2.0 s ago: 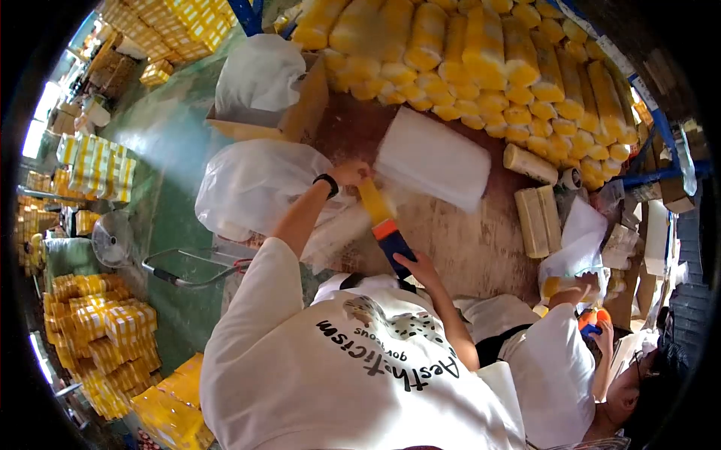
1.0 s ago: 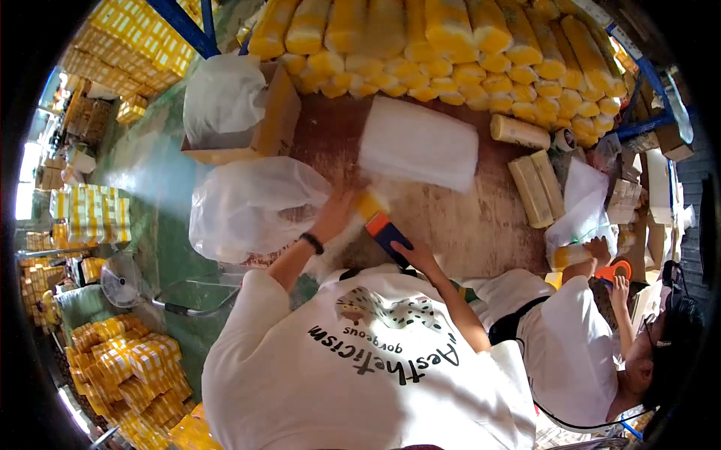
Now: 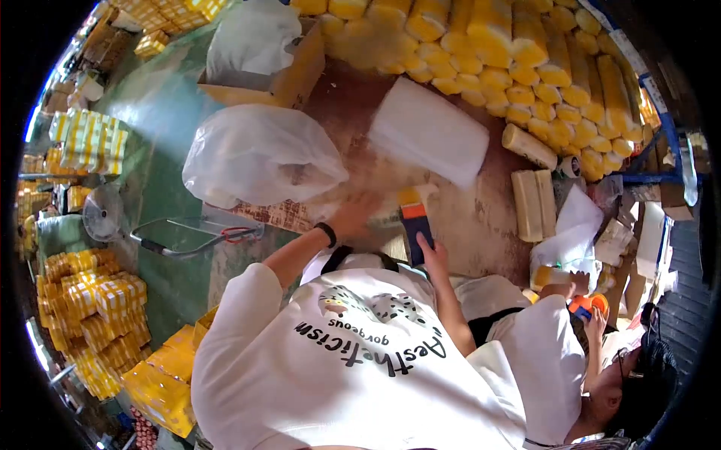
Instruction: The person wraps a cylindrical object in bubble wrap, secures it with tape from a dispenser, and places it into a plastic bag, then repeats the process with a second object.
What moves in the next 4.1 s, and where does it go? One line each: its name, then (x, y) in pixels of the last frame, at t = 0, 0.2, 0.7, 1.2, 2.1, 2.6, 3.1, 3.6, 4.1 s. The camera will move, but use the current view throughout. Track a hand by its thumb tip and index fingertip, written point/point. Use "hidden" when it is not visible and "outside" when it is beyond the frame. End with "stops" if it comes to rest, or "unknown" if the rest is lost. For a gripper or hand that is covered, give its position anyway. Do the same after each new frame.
blue and orange tape dispenser: (416, 231) (414, 216) (415, 235) (405, 225) (404, 217) (379, 191) (389, 213) (388, 215) (411, 221)
bubble-wrapped cylinder: (366, 214) (370, 210) (375, 195) (352, 209) (348, 197) (332, 198) (338, 193) (339, 193) (347, 216)
left hand: (371, 233)/(384, 196) (371, 224)/(377, 192) (370, 215)/(376, 177) (358, 222)/(351, 190) (356, 213)/(349, 176) (345, 202)/(339, 175) (344, 204)/(338, 171) (348, 203)/(339, 172) (344, 241)/(340, 208)
right hand: (421, 234)/(420, 241) (417, 217)/(417, 227) (415, 240)/(415, 245) (407, 227)/(413, 235) (403, 216)/(412, 229) (379, 192)/(392, 207) (386, 211)/(397, 223) (386, 218)/(401, 215) (411, 236)/(419, 233)

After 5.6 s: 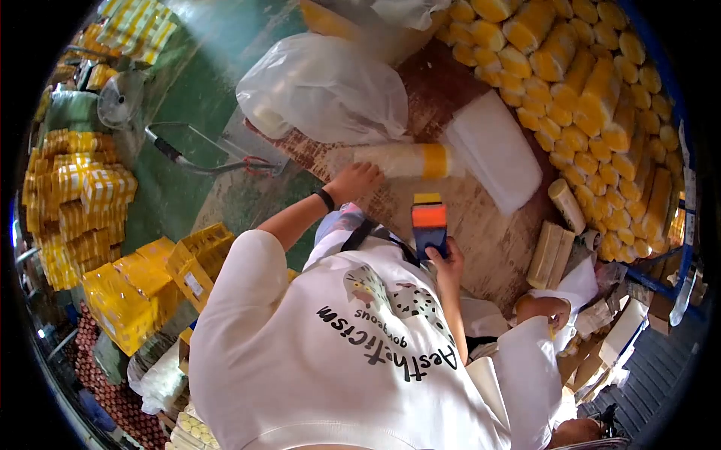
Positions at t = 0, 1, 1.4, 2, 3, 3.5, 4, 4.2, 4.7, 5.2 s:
blue and orange tape dispenser: (429, 229) (385, 184) (381, 187) (383, 208) (373, 205) (363, 213) (353, 197) (341, 178) (341, 191) (353, 217)
bubble-wrapped cylinder: (397, 161) (386, 164) (388, 164) (394, 160) (376, 181) (375, 181) (350, 201) (342, 200) (336, 207) (353, 204)
left hand: (367, 183)/(379, 173) (362, 181)/(356, 143) (361, 186)/(365, 151) (361, 176)/(378, 151) (365, 220)/(340, 188) (359, 223)/(337, 200) (318, 205)/(316, 201) (313, 201)/(311, 202) (342, 228)/(343, 218) (352, 231)/(351, 217)
right hand: (428, 248)/(433, 242) (383, 182)/(388, 194) (380, 186)/(384, 196) (382, 212)/(390, 221) (370, 205)/(386, 204) (358, 211)/(378, 215) (352, 178)/(353, 185) (338, 153)/(338, 160) (343, 169)/(342, 177) (361, 208)/(362, 213)

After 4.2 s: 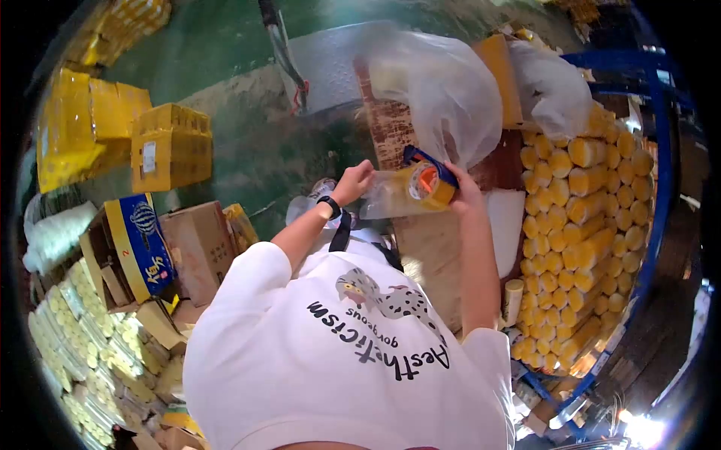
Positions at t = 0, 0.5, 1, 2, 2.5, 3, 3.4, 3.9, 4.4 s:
blue and orange tape dispenser: (430, 180) (422, 189) (420, 215) (420, 212) (405, 242) (409, 219) (417, 235) (447, 253) (417, 253)
bubble-wrapped cylinder: (400, 192) (398, 195) (406, 202) (423, 184) (427, 187) (427, 178) (428, 188) (433, 198) (430, 199)
left hand: (374, 173)/(370, 172) (387, 215)/(397, 208) (387, 222)/(398, 211) (393, 206)/(413, 167) (393, 202)/(412, 169) (394, 187)/(416, 153) (391, 212)/(413, 174) (406, 224)/(417, 185) (403, 223)/(415, 186)
right hand: (447, 162)/(438, 165) (445, 177)/(434, 180) (438, 216)/(428, 218) (416, 216)/(415, 223) (400, 245)/(402, 251) (405, 219)/(407, 226) (415, 235)/(413, 239) (450, 251)/(441, 258) (415, 252)/(418, 258)

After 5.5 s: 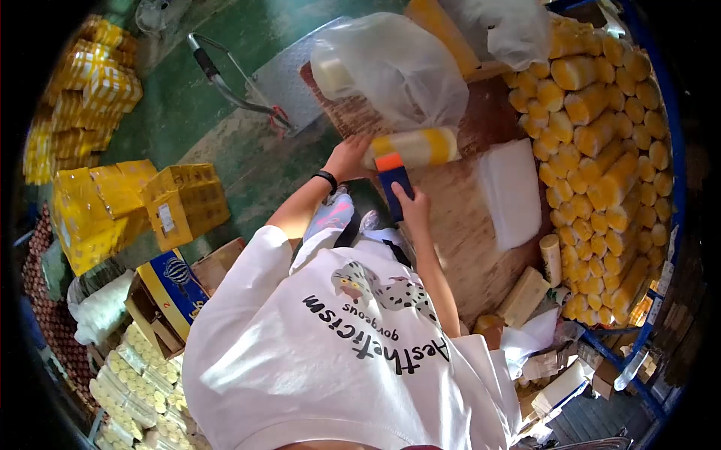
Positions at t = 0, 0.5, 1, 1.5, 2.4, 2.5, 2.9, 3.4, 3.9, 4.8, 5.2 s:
blue and orange tape dispenser: (394, 183) (403, 211) (400, 207) (431, 212) (483, 245) stops
bubble-wrapped cylinder: (406, 150) (407, 158) (407, 160) (408, 154) (407, 157) (413, 160) (458, 199) (453, 233) (438, 231) (461, 228) (457, 212)
left hand: (374, 175)/(371, 136) (377, 183)/(369, 155) (378, 184)/(394, 157) (380, 177)/(394, 136) (349, 158)/(355, 156) (351, 161)/(355, 159) (455, 182)/(459, 176) (440, 255)/(453, 240) (424, 262)/(428, 258) (449, 233)/(467, 232) (450, 203)/(456, 199)
right hand: (395, 184)/(401, 194) (402, 208)/(406, 217) (397, 204)/(411, 215) (428, 215)/(442, 211) (348, 172)/(345, 166) (355, 181)/(352, 174) (474, 217)/(479, 211) (451, 240)/(459, 229) (450, 235)/(457, 231) (445, 256)/(450, 243) (465, 232)/(462, 220)

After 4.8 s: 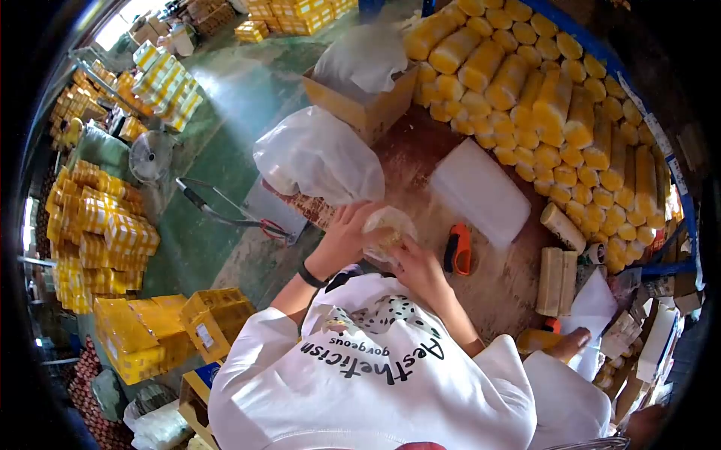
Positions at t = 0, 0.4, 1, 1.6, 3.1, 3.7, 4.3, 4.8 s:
blue and orange tape dispenser: (458, 249) (458, 249) (458, 249) (458, 249) (458, 249) (458, 249) (456, 237) (401, 217)
bubble-wrapped cylinder: (388, 234) (388, 226) (392, 224) (400, 221) (394, 218) (393, 229) (394, 230) (381, 230)
left hand: (373, 241)/(385, 232) (372, 220)/(376, 214) (376, 225)/(374, 222) (381, 224)/(381, 194) (388, 223)/(384, 214) (389, 230)/(392, 224) (387, 253)/(396, 238) (375, 260)/(386, 253)
right hand: (395, 267)/(392, 253) (411, 240)/(402, 231) (425, 222)/(415, 210) (401, 235)/(423, 210) (396, 234)/(397, 221) (404, 240)/(400, 231) (447, 252)/(471, 244) (398, 242)/(407, 223)

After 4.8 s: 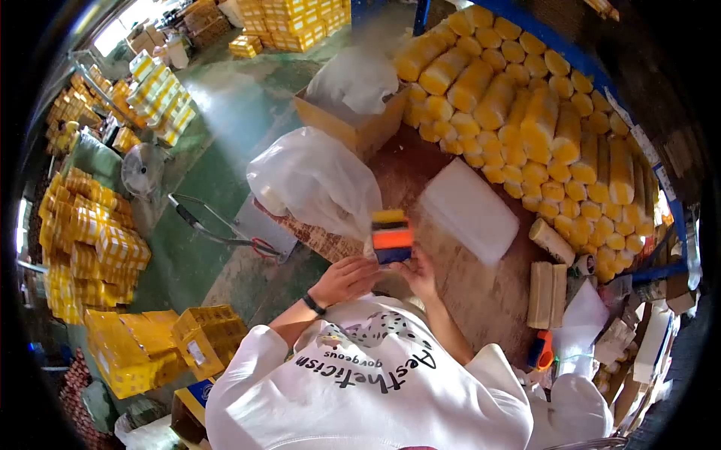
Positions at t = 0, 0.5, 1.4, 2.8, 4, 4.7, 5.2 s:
blue and orange tape dispenser: (392, 240) (388, 252) (384, 242) (452, 256) stops
bubble-wrapped cylinder: (373, 252) hidden hidden (392, 264) (397, 252) stops
strip of yellow tape: hidden (390, 228) (382, 258) (442, 231) (401, 246) (402, 253) (398, 253)
left hand: (367, 281)/(377, 274) (377, 243)/(381, 230) (379, 283)/(390, 282) (398, 221)/(388, 180) (391, 271)/(393, 247) (395, 274)/(395, 261) (396, 276)/(395, 263)
right hand: (390, 263)/(397, 245) (389, 273)/(393, 245) (384, 261)/(380, 242) (447, 234)/(454, 235) (407, 266)/(402, 256) (406, 260)/(409, 258) (400, 259)/(423, 230)

